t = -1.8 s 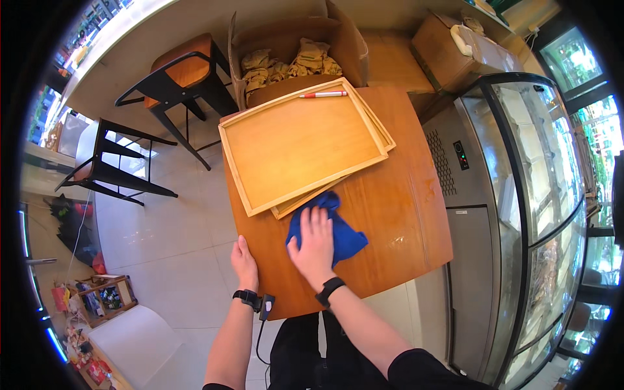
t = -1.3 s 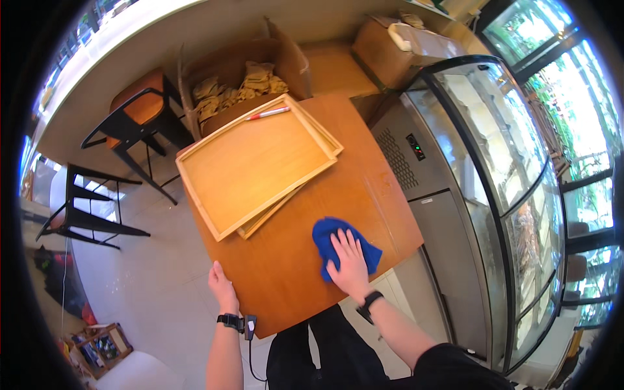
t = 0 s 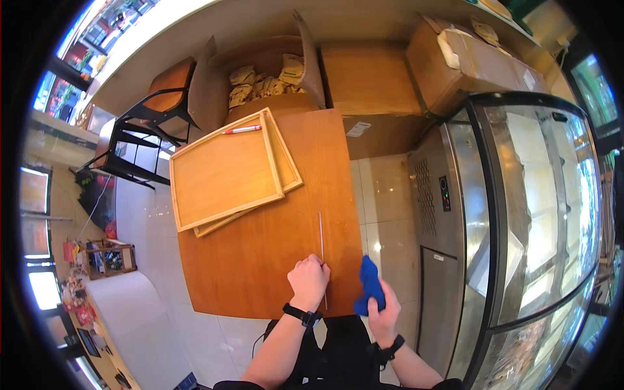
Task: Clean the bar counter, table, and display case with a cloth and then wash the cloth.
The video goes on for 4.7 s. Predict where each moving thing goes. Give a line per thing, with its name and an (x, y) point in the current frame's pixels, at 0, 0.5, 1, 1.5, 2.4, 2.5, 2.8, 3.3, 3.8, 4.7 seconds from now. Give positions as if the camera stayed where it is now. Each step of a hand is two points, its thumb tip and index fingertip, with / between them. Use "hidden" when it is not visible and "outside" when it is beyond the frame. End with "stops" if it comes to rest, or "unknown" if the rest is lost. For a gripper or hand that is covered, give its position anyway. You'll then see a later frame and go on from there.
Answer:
blue cloth: (370, 286) (331, 149) (337, 211) (340, 211) (332, 231) (325, 230) (267, 241) (206, 245) (247, 266) (207, 264)
thin metal skewer: (322, 252) (314, 255) (308, 261) (300, 263) (209, 177) stops
left hand: (324, 266)/(318, 266) (304, 276)/(301, 278) (301, 284)/(295, 281) (275, 284)/(274, 285) (174, 263)/(176, 265) (176, 275)/(179, 277) (201, 294)/(216, 303) (206, 289)/(220, 297) (202, 291)/(217, 300) (201, 293)/(215, 299)
right hand: (372, 298)/(379, 279) (333, 170)/(330, 151) (334, 236)/(332, 216) (335, 233)/(333, 214) (325, 251)/(328, 225) (321, 250)/(324, 224) (256, 256)/(255, 231) (194, 251)/(191, 230) (247, 285)/(236, 267) (201, 283)/(190, 264)

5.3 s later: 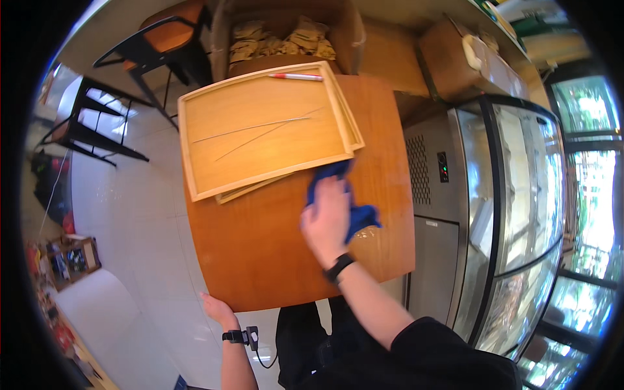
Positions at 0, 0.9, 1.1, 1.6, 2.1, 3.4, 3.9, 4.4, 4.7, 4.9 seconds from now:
blue cloth: (339, 200) (365, 99) (387, 134) (234, 227) (349, 245) (306, 241) (388, 113) (400, 244) (401, 219) (403, 217)
left hand: (201, 291)/(218, 297) (202, 291)/(215, 297) (208, 288)/(224, 293) (210, 281)/(231, 280) (209, 288)/(237, 283) (191, 288)/(204, 286) (189, 291)/(204, 291) (188, 288)/(201, 286) (190, 276)/(205, 279) (193, 282)/(205, 278)
right hand: (314, 209)/(326, 183) (362, 106)/(360, 86) (386, 148)/(382, 127) (227, 252)/(213, 232) (354, 264)/(339, 248) (300, 271)/(290, 247) (381, 129)/(384, 110) (389, 255)/(402, 234) (401, 197)/(400, 199) (400, 194)/(400, 204)

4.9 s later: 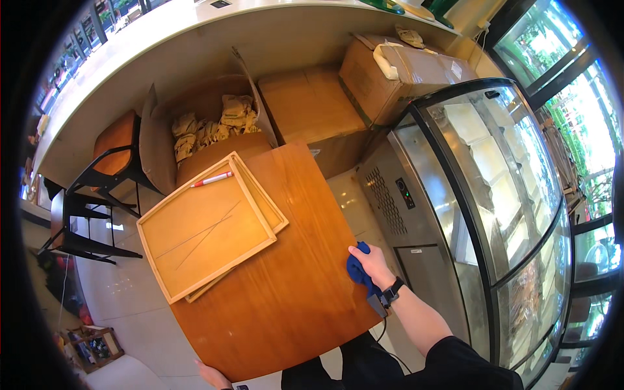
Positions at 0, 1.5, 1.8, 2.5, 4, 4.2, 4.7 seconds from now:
blue cloth: (362, 268) (369, 137) (404, 210) (381, 275) (471, 174) (495, 232) (488, 140)
square wooden table: (265, 263) (327, 223) stops
left hand: (195, 359)/(206, 355) (238, 330)/(253, 340) (242, 323)/(259, 334) (236, 314)/(253, 320) (298, 343)/(291, 350) (317, 318)/(307, 326) (353, 327)/(349, 334)
right hand: (352, 248)/(356, 256) (358, 146)/(352, 130) (397, 217)/(395, 196) (369, 295)/(360, 279) (458, 187)/(465, 172) (482, 243)/(493, 228) (474, 144)/(484, 133)

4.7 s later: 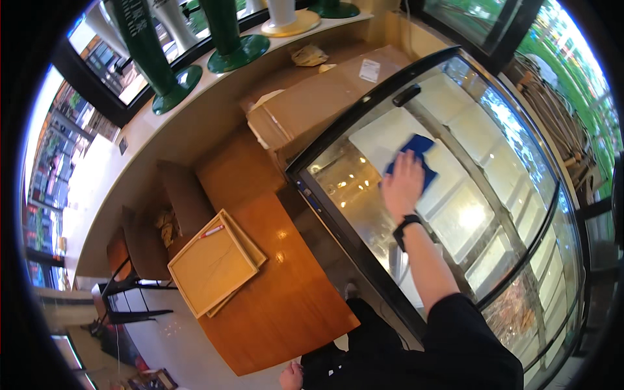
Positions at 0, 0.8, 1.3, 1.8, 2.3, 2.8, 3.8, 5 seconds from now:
blue cloth: (412, 163) (441, 254) (416, 176) (518, 210) (430, 116) (369, 149) (408, 256) (497, 339)
left hand: (294, 363)/(299, 366) (288, 344)/(295, 351) (336, 252)/(332, 243) (351, 224)/(348, 206) (348, 228)/(346, 210) (354, 222)/(352, 202) (327, 333)/(321, 324) (357, 388)/(357, 382)
right hand: (391, 177)/(404, 156) (443, 261)/(441, 242) (407, 195)/(416, 175) (519, 197)/(530, 189) (419, 112)/(428, 94) (356, 169)/(355, 144) (400, 264)/(403, 244) (507, 335)/(514, 328)

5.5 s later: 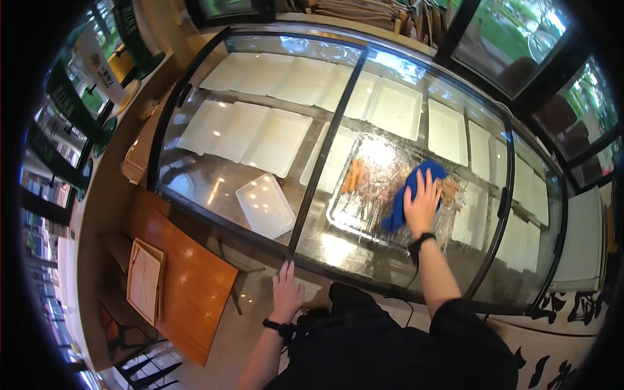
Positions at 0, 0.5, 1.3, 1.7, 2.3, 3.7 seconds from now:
blue cloth: (413, 195) (368, 253) (358, 248) (473, 198) (422, 200) (307, 264)
left hand: (302, 286)/(291, 264) (295, 273)/(284, 245) (286, 264)/(282, 237) (286, 271)/(278, 243) (296, 230)/(283, 216) (257, 357)/(262, 354)
right hand: (406, 191)/(415, 172) (363, 262)/(365, 241) (351, 251)/(352, 239) (460, 217)/(470, 212) (405, 202)/(423, 186) (298, 263)/(288, 257)

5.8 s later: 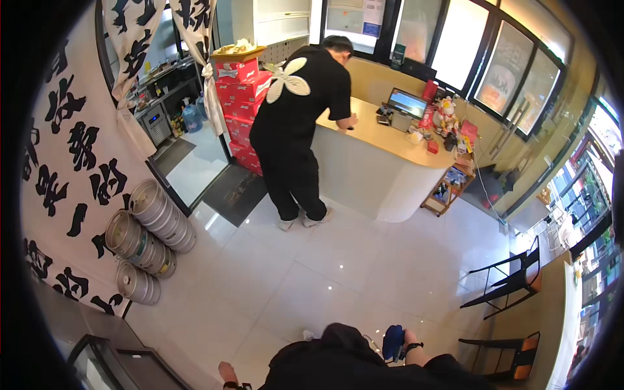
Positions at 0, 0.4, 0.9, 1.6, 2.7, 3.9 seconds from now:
blue cloth: (393, 342) (351, 289) (224, 187) (205, 127) (147, 120) (101, 154)
small white scrap of paper: hidden hidden hidden (172, 129) (126, 154) (95, 196)
left hand: (227, 364)/(226, 365) (214, 302)/(217, 303) (167, 242)/(172, 248) (172, 126)/(174, 125) (124, 154)/(123, 156) (92, 199)/(93, 198)
right hand: (404, 331)/(399, 333) (355, 273)/(349, 278) (225, 178)/(222, 181) (213, 119)/(207, 120) (147, 116)/(145, 117) (100, 152)/(99, 156)

